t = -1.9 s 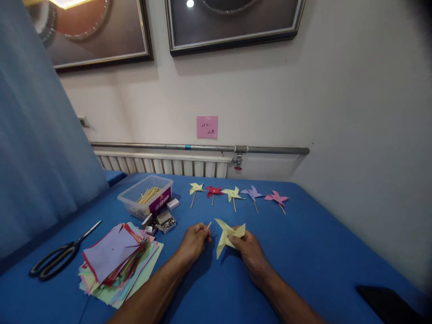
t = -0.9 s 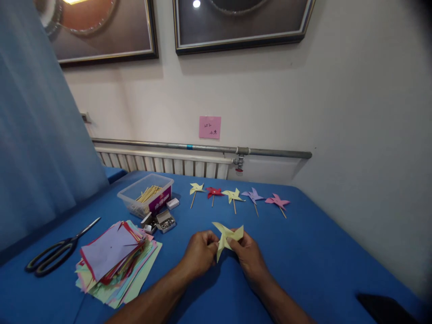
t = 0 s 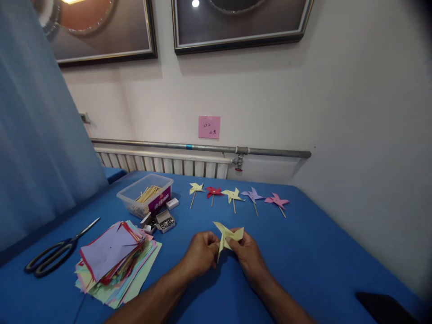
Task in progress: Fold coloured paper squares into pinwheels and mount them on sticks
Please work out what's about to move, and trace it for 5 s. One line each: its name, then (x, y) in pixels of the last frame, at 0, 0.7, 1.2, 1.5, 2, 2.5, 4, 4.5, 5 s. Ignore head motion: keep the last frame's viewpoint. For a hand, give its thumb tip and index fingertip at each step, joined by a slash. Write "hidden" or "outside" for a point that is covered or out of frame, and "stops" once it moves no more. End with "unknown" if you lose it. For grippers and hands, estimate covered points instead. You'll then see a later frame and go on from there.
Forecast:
yellow paper pinwheel: (226, 236) (208, 215) (208, 214) (212, 213) (306, 197) (307, 204) stops
wooden stick: hidden (210, 246) (211, 242) (215, 241) (311, 215) (317, 219) stops
left hand: (220, 245)/(220, 248) (210, 229)/(208, 230) (214, 225)/(209, 230) (215, 224)/(210, 229) (220, 234)/(215, 236) (221, 237)/(217, 240) unknown
right hand: (225, 235)/(228, 235) (215, 249)/(219, 259) (213, 254)/(214, 262) (218, 252)/(219, 260) (313, 222)/(311, 230) (326, 224)/(326, 229) (195, 289)/(202, 294) (198, 286)/(203, 296) (197, 285)/(202, 292)

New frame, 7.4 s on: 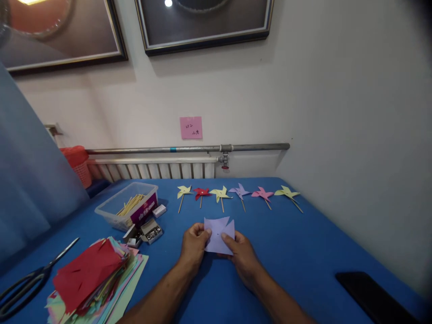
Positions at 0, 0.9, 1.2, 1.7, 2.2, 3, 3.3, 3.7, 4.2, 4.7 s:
purple paper square: (219, 235) (225, 239) (225, 238) (223, 239) (221, 243) (220, 239) (220, 241) (222, 243) stops
left hand: (215, 228)/(208, 232) (211, 242)/(224, 241) (216, 241)/(226, 244) (220, 233)/(213, 243) (220, 239)/(214, 242) (219, 237)/(212, 242) (218, 239)/(210, 242) (217, 242)/(211, 244) stops
right hand: (220, 230)/(217, 230) (224, 229)/(219, 233) (221, 234)/(220, 232) (221, 234)/(220, 237) (220, 235)/(219, 236) (219, 237)/(216, 235) (220, 234)/(219, 234) (231, 225)/(223, 231) (224, 229)/(223, 237) (220, 232)/(220, 238)

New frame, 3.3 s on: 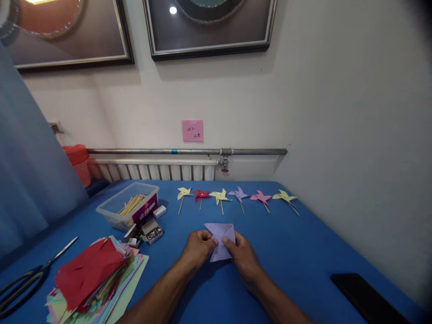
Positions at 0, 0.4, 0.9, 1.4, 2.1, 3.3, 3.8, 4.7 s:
purple paper square: (220, 241) (222, 244) (221, 246) (222, 245) (222, 245) (222, 242) (221, 244) (222, 250)
right hand: (220, 235)/(220, 235) (232, 226)/(223, 232) (225, 230)/(223, 238) (221, 232)/(221, 239) (221, 232)/(221, 237) unknown

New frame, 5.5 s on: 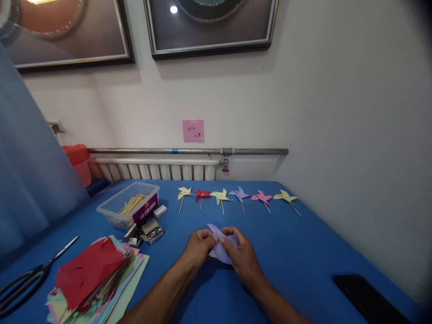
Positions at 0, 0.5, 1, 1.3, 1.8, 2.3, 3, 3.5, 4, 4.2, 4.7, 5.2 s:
purple paper square: (221, 245) (223, 247) (222, 246) (221, 246) (221, 246) (221, 246) (212, 241) (220, 245) (220, 247) (220, 249) (212, 237) (215, 237)
left hand: (222, 237)/(215, 242) (224, 235)/(217, 243) (223, 233)/(215, 244) (221, 235)/(213, 244) (220, 236)/(214, 243) (224, 239)/(217, 240) (211, 235)/(206, 235) (221, 241)/(213, 242) (221, 241)/(215, 244) (221, 240)/(215, 243) (213, 232)/(208, 233) (220, 235)/(214, 236)
right hand: (220, 235)/(220, 234) (223, 232)/(224, 236) (223, 233)/(226, 236) (223, 233)/(225, 237) (223, 234)/(225, 237) (221, 235)/(224, 237) (219, 244)/(212, 243) (220, 239)/(220, 230) (219, 238)/(221, 228) (219, 239)/(220, 229) (225, 234)/(227, 221) (219, 241)/(216, 245)

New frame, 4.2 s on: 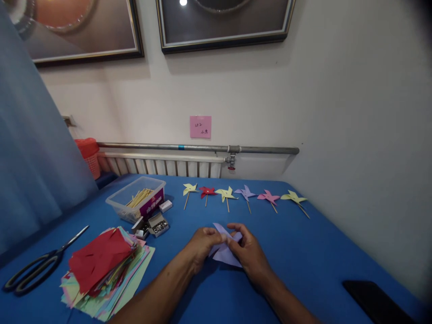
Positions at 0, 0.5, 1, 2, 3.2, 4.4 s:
purple paper square: (226, 246) (218, 233) (221, 233) (227, 246) (230, 237) (230, 238)
left hand: (227, 237)/(221, 240) (219, 228)/(213, 230) (226, 232)/(220, 233) (226, 244)/(227, 243) (171, 217)/(172, 220) (203, 237)/(204, 239)
right hand: (225, 236)/(226, 226) (231, 232)/(234, 219) (225, 238)/(222, 241) (225, 245)/(227, 241) (228, 234)/(231, 235) (228, 235)/(231, 236)

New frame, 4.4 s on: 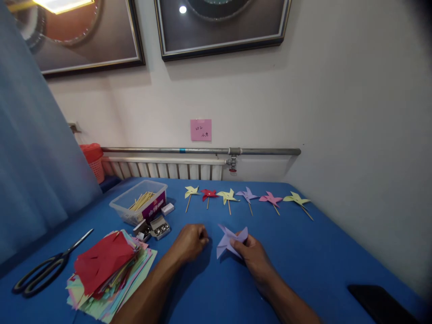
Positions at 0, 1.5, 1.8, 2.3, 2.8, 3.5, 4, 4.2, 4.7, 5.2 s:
left hand: (204, 239)/(206, 242) (202, 248)/(207, 251) (211, 243)/(214, 245) (223, 242)/(227, 245) (224, 241)/(225, 246) (222, 239)/(222, 244) (220, 239)/(221, 244) (220, 240)/(222, 243) (226, 239)/(221, 241) (230, 243)/(222, 243)

